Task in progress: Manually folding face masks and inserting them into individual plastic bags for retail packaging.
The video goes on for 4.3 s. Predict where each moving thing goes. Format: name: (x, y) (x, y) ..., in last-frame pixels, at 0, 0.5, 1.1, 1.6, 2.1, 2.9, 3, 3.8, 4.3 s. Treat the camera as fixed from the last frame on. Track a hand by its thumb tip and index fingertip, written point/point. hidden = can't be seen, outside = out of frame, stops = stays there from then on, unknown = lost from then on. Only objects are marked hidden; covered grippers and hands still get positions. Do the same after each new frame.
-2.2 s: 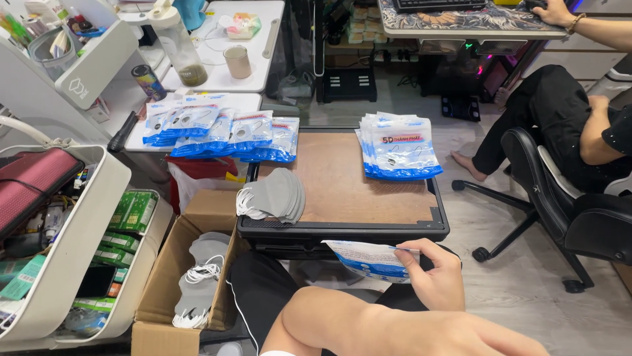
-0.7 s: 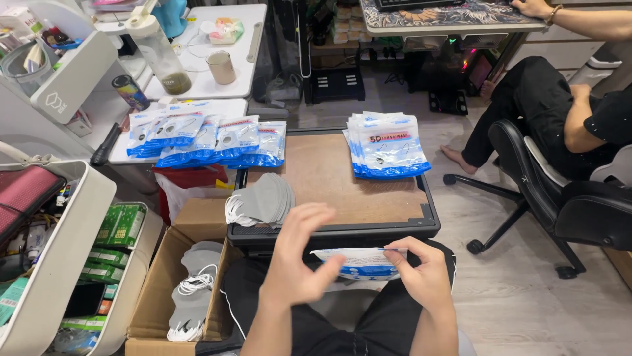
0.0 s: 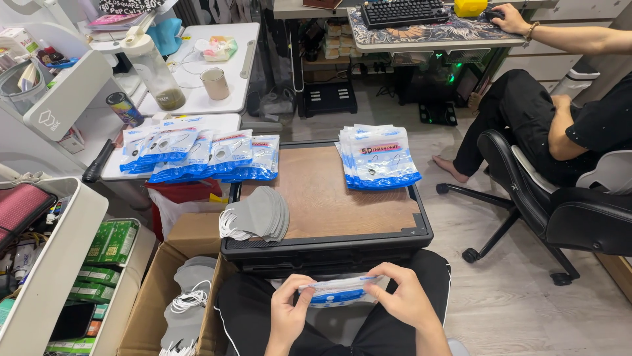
blue and white plastic mask bag: (338, 291) (334, 301) (335, 299) (337, 303) (336, 309) (337, 303) (333, 303) (331, 300) (342, 273)
left hand: (313, 287)/(317, 288) (323, 294)/(327, 297) (320, 291)/(323, 293) (319, 292)/(323, 293) (340, 301)/(340, 303) (318, 295)/(316, 303) (311, 293)/(309, 302) (295, 299)/(296, 300) (329, 301)/(324, 287)
right hand: (367, 284)/(367, 283) (351, 304)/(355, 301) (351, 298)/(355, 297) (355, 298)/(359, 300) (344, 298)/(351, 306) (362, 291)/(364, 297) (363, 293)/(364, 293) (343, 319)/(336, 291) (349, 291)/(347, 269)

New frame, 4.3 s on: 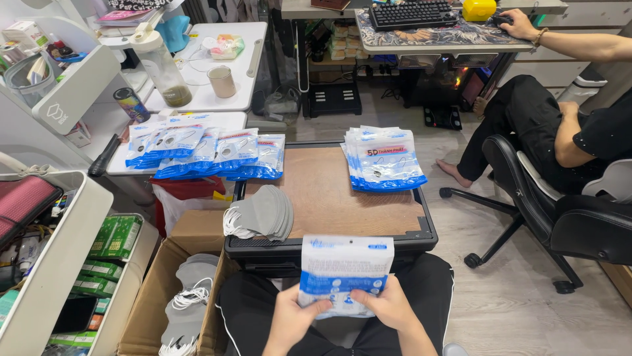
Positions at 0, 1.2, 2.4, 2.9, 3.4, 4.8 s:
blue and white plastic mask bag: (345, 275) (158, 174) (157, 135) stops
left hand: (331, 302)/(326, 288) (155, 199)/(140, 191) (265, 193)/(268, 183) unknown
right hand: (351, 293)/(350, 270) (351, 220)/(355, 212) (346, 215)/(352, 210) (338, 211)/(340, 207) (341, 212)/(340, 207) (336, 209)/(335, 205)

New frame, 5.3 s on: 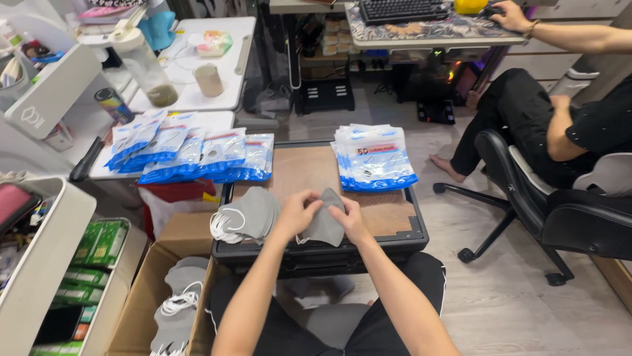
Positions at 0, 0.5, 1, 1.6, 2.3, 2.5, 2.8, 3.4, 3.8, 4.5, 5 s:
left hand: (321, 202)/(322, 196) (270, 193)/(268, 187) (258, 205)/(246, 194) (258, 205)/(240, 192) (257, 207)/(240, 194) (258, 206)/(243, 194) (246, 201)/(244, 199) (318, 202)/(315, 196) (326, 198)/(322, 199) (321, 200)/(320, 198) (278, 189)/(277, 189)

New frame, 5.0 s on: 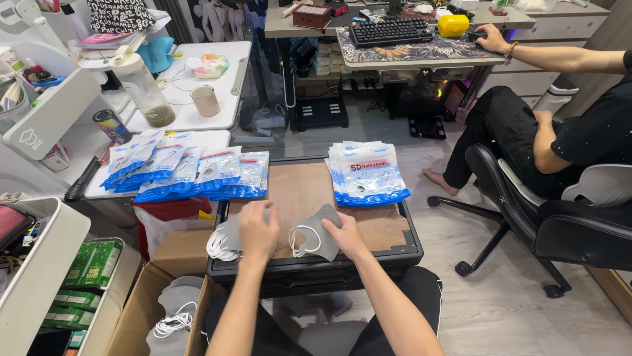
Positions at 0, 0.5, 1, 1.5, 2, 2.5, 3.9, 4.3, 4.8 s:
left hand: (274, 205)/(272, 205) (256, 213)/(240, 207) (249, 213)/(238, 209) (247, 216)/(241, 210) (248, 217)/(240, 209) (247, 217)/(242, 208) (325, 213)/(321, 209) stops
right hand: (323, 220)/(320, 218) (323, 220)/(321, 217) (323, 219)/(320, 217) (323, 219)/(321, 217) (323, 220)/(320, 216) (323, 220)/(320, 217) (331, 217)/(324, 216) (337, 213)/(323, 208) (325, 225)/(320, 216)

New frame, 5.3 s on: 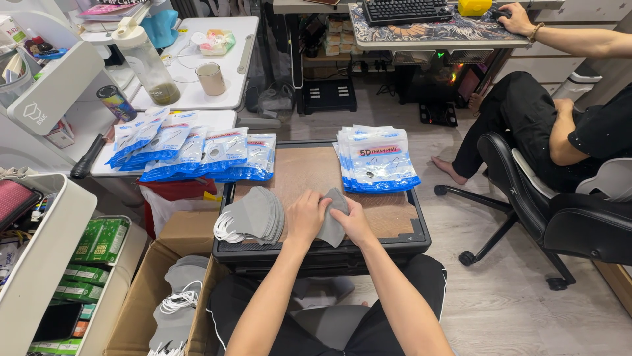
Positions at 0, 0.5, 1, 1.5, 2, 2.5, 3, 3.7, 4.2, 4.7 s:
gray face mask: hidden hidden hidden (260, 211) (287, 206) (336, 219) hidden hidden hidden hidden
left hand: (331, 198)/(321, 199) (286, 188)/(281, 185) (258, 198)/(245, 190) (252, 196)/(249, 196) (286, 187)/(284, 185) (333, 199)/(329, 196) (334, 197)/(328, 197) (255, 194)/(250, 189) (259, 197)/(248, 192) (253, 197)/(251, 196)
right hand: (330, 210)/(327, 202) (330, 207)/(327, 201) (331, 206)/(328, 200) (332, 206)/(328, 200) (333, 206)/(330, 199) (344, 197)/(333, 195) (333, 207)/(330, 198) stops

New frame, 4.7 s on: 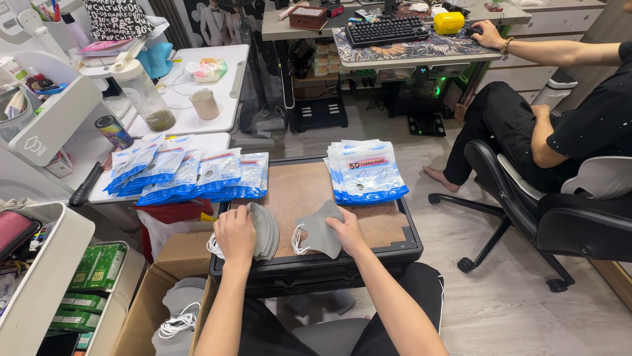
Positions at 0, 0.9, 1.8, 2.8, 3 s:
left hand: (248, 215)/(246, 214) (318, 216)/(316, 207) (323, 215)/(320, 207) (315, 212)/(310, 206) (284, 207)/(280, 203)

